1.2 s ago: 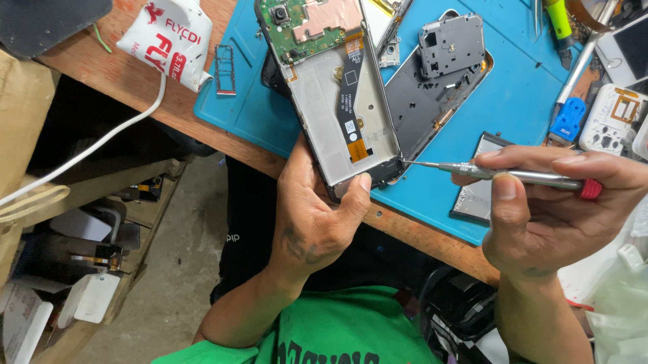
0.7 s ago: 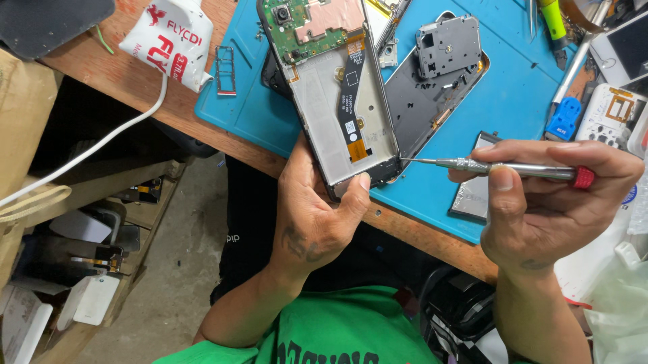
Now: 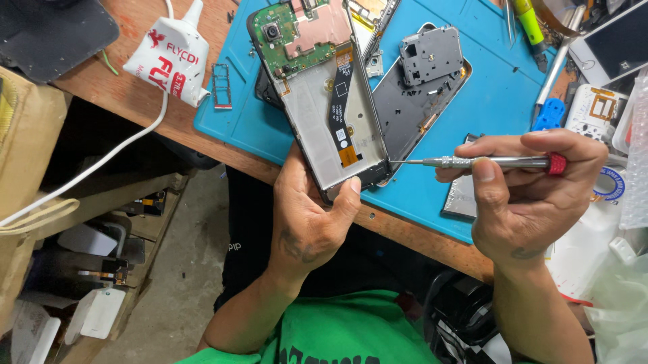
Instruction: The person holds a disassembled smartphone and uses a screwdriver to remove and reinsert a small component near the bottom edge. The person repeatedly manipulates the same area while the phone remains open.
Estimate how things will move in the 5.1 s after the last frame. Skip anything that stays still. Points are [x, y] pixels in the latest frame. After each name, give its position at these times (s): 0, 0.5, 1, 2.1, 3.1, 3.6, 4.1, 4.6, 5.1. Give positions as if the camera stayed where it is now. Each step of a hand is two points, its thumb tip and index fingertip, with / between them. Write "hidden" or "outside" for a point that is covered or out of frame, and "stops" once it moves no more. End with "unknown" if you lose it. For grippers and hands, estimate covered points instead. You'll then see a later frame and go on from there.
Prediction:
open smartphone frame with green circuit board: [320, 97] [320, 96] [320, 96] [329, 100] [375, 102] [373, 101] [371, 104] [363, 99] [361, 100]
silver precision screwdriver with red cap: [481, 163] [478, 158] [474, 152] [492, 162] [506, 187] [503, 184] [505, 184] [493, 185] [495, 185]
left hand: [356, 182]/[339, 129] [356, 184]/[339, 131] [356, 184]/[341, 132] [364, 179]/[348, 140] [395, 178]/[399, 163] [392, 180]/[397, 163] [394, 184]/[393, 171] [381, 186]/[388, 171] [380, 186]/[387, 172]
right hand: [485, 159]/[530, 145] [489, 149]/[528, 133] [483, 143]/[520, 125] [500, 156]/[547, 142] [511, 186]/[575, 178] [510, 182]/[571, 174] [510, 183]/[572, 173] [496, 184]/[554, 175] [504, 183]/[560, 172]

